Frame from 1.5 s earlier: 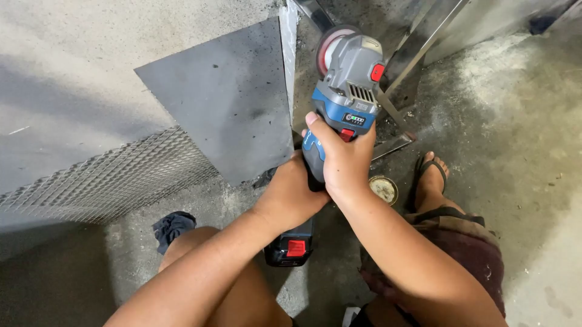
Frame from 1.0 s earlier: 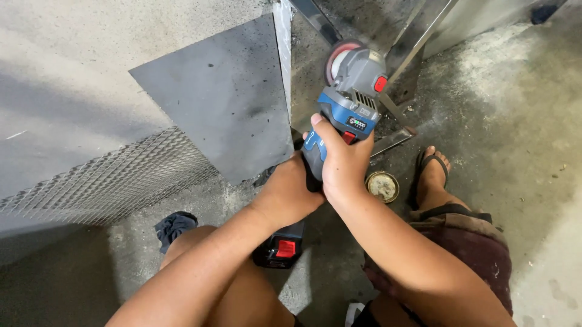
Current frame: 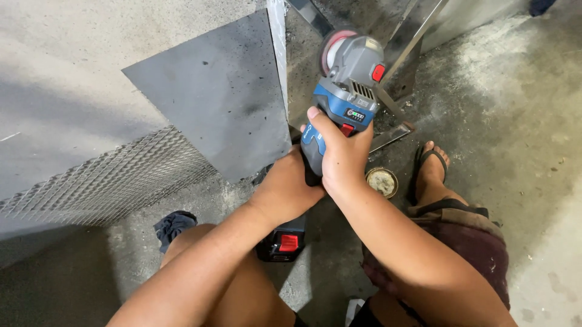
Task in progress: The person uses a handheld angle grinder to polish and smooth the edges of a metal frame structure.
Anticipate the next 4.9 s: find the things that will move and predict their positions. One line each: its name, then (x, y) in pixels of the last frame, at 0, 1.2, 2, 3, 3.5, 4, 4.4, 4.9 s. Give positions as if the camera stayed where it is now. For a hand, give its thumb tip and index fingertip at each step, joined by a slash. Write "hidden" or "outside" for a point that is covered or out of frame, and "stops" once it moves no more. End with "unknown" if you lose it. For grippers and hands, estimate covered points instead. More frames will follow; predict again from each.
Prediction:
left hand: (324, 182)/(312, 157) (317, 185)/(304, 162) (322, 178)/(310, 161) (330, 187)/(324, 166) (329, 184)/(319, 160) (335, 183)/(321, 157) (328, 186)/(318, 162) (335, 185)/(322, 160)
right hand: (312, 105)/(337, 97) (317, 105)/(338, 103) (307, 103)/(334, 93) (325, 103)/(339, 93) (316, 102)/(329, 96) (313, 101)/(326, 95) (319, 104)/(329, 103) (307, 101)/(329, 93)

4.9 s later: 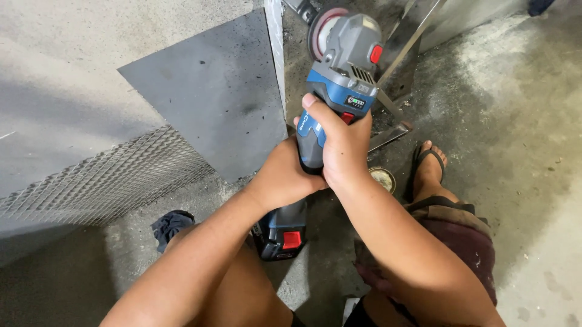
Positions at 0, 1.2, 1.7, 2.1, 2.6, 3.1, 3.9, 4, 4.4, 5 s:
blue and grey cordless angle grinder: (311, 134) (303, 125) (307, 131) (312, 134) (316, 137) (313, 138) (298, 126) stops
left hand: (333, 181)/(321, 156) (328, 170)/(313, 149) (332, 180)/(316, 157) (333, 184)/(319, 161) (330, 192)/(320, 169) (331, 192)/(321, 165) (333, 168)/(313, 151) (330, 171)/(313, 151) stops
right hand: (306, 95)/(328, 88) (283, 84)/(311, 70) (293, 92)/(319, 80) (305, 96)/(327, 87) (314, 101)/(331, 97) (311, 99)/(328, 94) (276, 93)/(303, 74) (276, 93)/(302, 74) (289, 91)/(314, 75) (280, 93)/(305, 79)

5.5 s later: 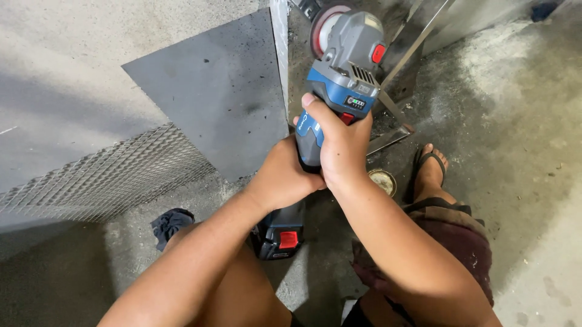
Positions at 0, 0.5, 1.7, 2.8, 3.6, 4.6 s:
left hand: (330, 181)/(317, 157) (328, 188)/(316, 168) (327, 184)/(315, 165) (326, 188)/(315, 167) (335, 186)/(325, 162) (325, 191)/(317, 170)
right hand: (306, 95)/(327, 87) (319, 100)/(334, 97) (320, 98)/(334, 96) (322, 99)/(337, 98) (314, 98)/(334, 93) (321, 103)/(337, 100)

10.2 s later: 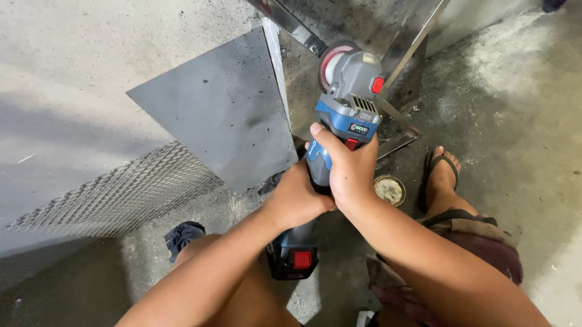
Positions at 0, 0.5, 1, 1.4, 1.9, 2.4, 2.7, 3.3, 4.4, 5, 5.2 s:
blue and grey cordless angle grinder: (318, 157) (316, 159) (317, 158) (313, 154) (306, 159) (302, 160) stops
left hand: (342, 203)/(329, 179) (345, 197)/(331, 180) (346, 193)/(329, 175) (342, 190)/(325, 172) (337, 193)/(318, 176) (333, 194)/(316, 175) (332, 194)/(316, 175) (331, 198)/(316, 178) (330, 203)/(316, 180) stops
right hand: (313, 125)/(336, 118) (309, 125)/(336, 115) (308, 122)/(337, 114) (297, 121)/(328, 110) (295, 126)/(323, 117) (295, 126)/(318, 119) (295, 125)/(318, 118) (299, 127)/(322, 121) (290, 128)/(315, 118) (298, 129)/(320, 123) (292, 129)/(317, 121)

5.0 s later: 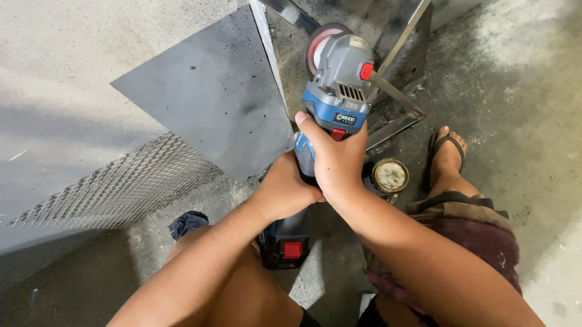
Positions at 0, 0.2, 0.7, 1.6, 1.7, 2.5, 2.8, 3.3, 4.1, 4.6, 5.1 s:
left hand: (334, 196)/(319, 169) (337, 194)/(321, 168) (333, 194)/(320, 169) (333, 191)/(320, 170) (332, 193)/(320, 171) (338, 193)/(325, 167) (327, 189)/(325, 160) (327, 190)/(326, 158) (329, 191)/(325, 165) (328, 187)/(322, 160) (328, 190)/(322, 162)
right hand: (300, 112)/(325, 104) (293, 112)/(321, 102) (300, 111)/(325, 103) (294, 114)/(321, 102) (301, 112)/(326, 103) (306, 112)/(328, 104) (309, 114)/(320, 98) (303, 116)/(317, 97) (311, 116)/(324, 103) stops

